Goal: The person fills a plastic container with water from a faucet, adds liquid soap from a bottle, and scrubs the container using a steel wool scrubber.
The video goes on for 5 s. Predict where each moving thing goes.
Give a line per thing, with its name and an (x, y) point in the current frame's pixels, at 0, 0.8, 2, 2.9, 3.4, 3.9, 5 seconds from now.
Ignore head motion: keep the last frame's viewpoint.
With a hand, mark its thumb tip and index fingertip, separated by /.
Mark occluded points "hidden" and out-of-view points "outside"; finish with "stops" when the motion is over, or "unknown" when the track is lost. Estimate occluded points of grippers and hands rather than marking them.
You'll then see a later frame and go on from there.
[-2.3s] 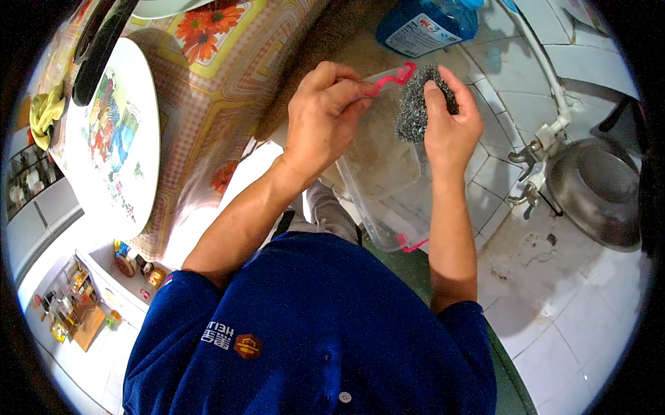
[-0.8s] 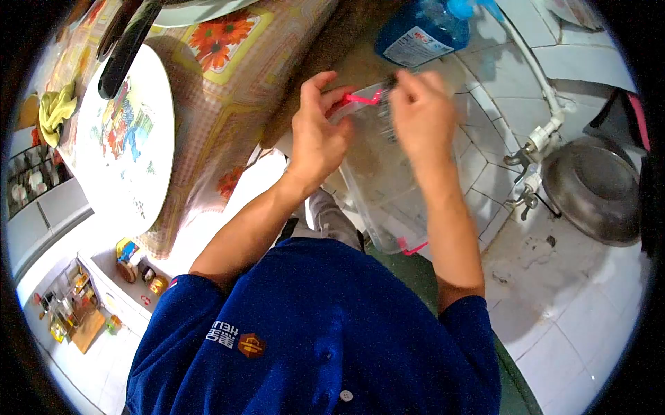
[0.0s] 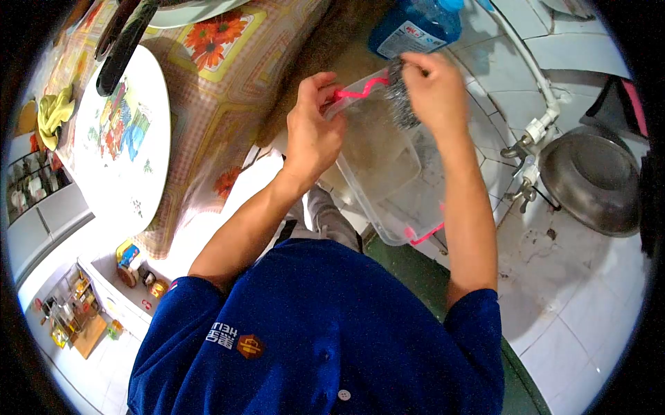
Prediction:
steel wool scrubber: (403, 93) (426, 96) (375, 137) (383, 121) (373, 119) (382, 129) (382, 121)
left hand: (343, 112)/(329, 77) (352, 110)/(343, 87) (337, 136)/(330, 143) (343, 149)/(328, 150) (346, 149)/(330, 148) (351, 153)/(336, 149) (353, 158)/(338, 151)
right hand: (413, 65)/(411, 52) (428, 76)/(434, 65) (378, 115)/(373, 102) (389, 104)/(402, 92) (379, 108)/(380, 96) (385, 123)/(386, 110) (392, 101)/(396, 90)

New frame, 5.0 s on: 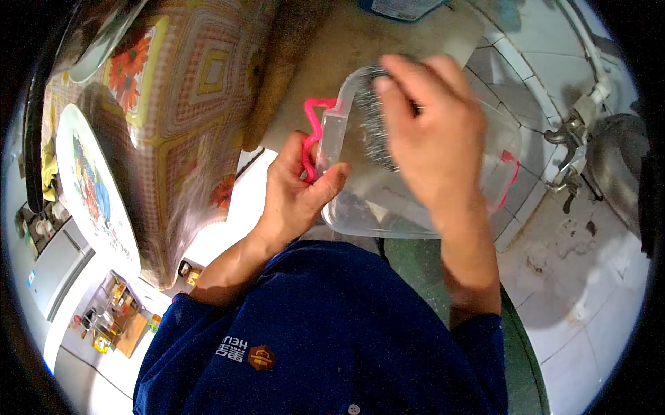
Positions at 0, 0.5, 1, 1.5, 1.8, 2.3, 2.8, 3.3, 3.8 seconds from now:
clear plastic container with pink handles: (416, 156) (418, 159) (416, 159) (420, 163) (425, 163) stops
steel wool scrubber: (376, 116) (349, 86) (386, 118) (401, 148) (351, 107) (358, 106) (349, 154) (350, 140) (374, 159)
left hand: (346, 166)/(326, 157) (344, 166)/(326, 156) (347, 165)/(314, 95) (343, 163)/(313, 95) (340, 160)/(314, 95) (340, 160)/(315, 97) (341, 157)/(313, 94) (339, 154)/(307, 94) (342, 162)/(313, 99)
right hand: (387, 85)/(392, 65) (367, 99)/(365, 79) (396, 92)/(402, 67) (407, 159)/(406, 135) (367, 127)/(364, 101) (373, 122)/(362, 93) (361, 155)/(343, 135) (371, 147)/(360, 122) (379, 168)/(354, 167)

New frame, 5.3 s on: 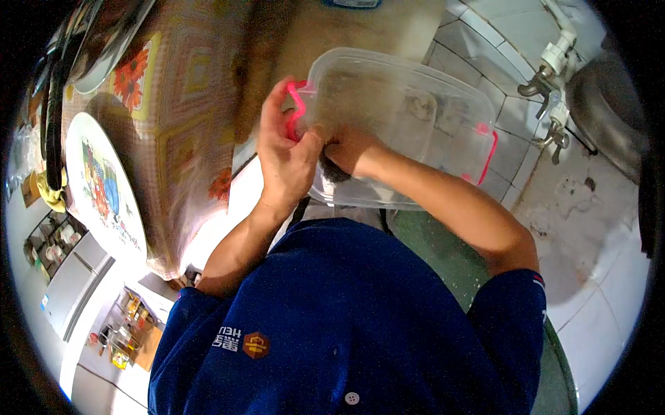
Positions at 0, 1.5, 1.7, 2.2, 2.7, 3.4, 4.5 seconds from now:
clear plastic container with pink handles: (398, 131) (382, 122) (384, 123) (381, 112) (386, 116) (380, 112) (391, 123)
steel wool scrubber: (332, 164) (305, 123) (301, 107) (298, 98) (300, 103) (299, 124) (308, 159)
left hand: (315, 126)/(283, 81) (275, 111)/(257, 86) (277, 112)/(260, 86) (276, 116)/(259, 94) (294, 140)/(275, 120) (290, 158)/(275, 156) (311, 197)/(294, 179)
right hand: (324, 150)/(327, 150) (297, 115)/(290, 120) (301, 92)/(295, 106) (294, 80)/(285, 96) (303, 87)/(291, 105) (294, 112)/(289, 124) (311, 157)/(300, 150)

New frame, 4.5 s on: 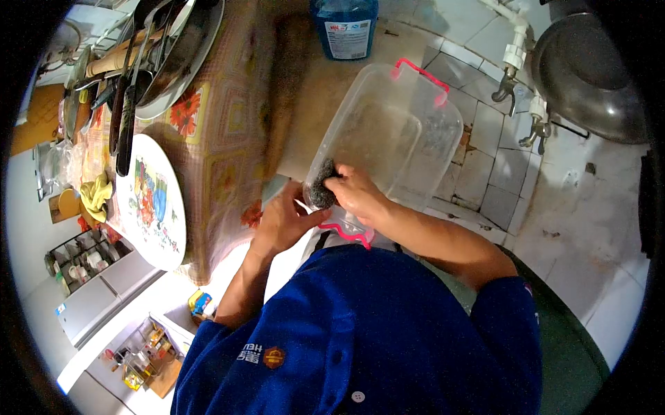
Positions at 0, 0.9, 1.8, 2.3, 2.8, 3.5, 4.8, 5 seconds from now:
clear plastic container with pink handles: (384, 147) (352, 143) (345, 133) (349, 130) (353, 124) (344, 126) (348, 122) (348, 119)
steel wool scrubber: (323, 185) (323, 171) (324, 174) (297, 149) (285, 138) (323, 194) (296, 112) (319, 134)
left hand: (325, 211)/(311, 199) (327, 215)/(312, 220) (326, 206)/(308, 170) (333, 206)/(312, 176) (335, 206)/(315, 182) (271, 159)/(301, 152) (327, 184)/(323, 157) (324, 181)/(320, 154)
right hand: (325, 183)/(317, 178) (317, 163)/(317, 170) (312, 157)/(313, 168) (290, 143)/(296, 138) (280, 132)/(296, 128) (319, 193)/(325, 176) (293, 102)/(291, 106) (316, 125)/(317, 122)

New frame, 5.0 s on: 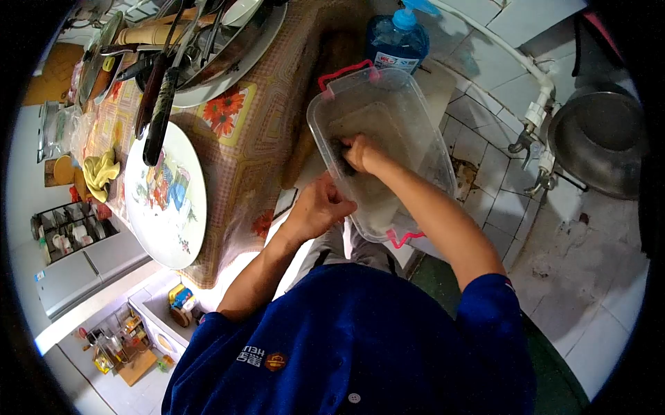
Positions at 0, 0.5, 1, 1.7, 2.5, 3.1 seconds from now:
steel wool scrubber: (342, 156) (340, 147) (325, 135) (367, 222) (346, 179) (336, 126)
left hand: (351, 205)/(349, 178) (335, 165)/(305, 115) (335, 173)/(311, 120) (326, 148)/(329, 128) (313, 144)/(327, 133) (346, 183)/(328, 146)
right hand: (342, 146)/(342, 143) (334, 131)/(323, 134) (319, 129)/(327, 128) (361, 232)/(370, 203) (335, 179)/(350, 174) (332, 106)/(335, 119)

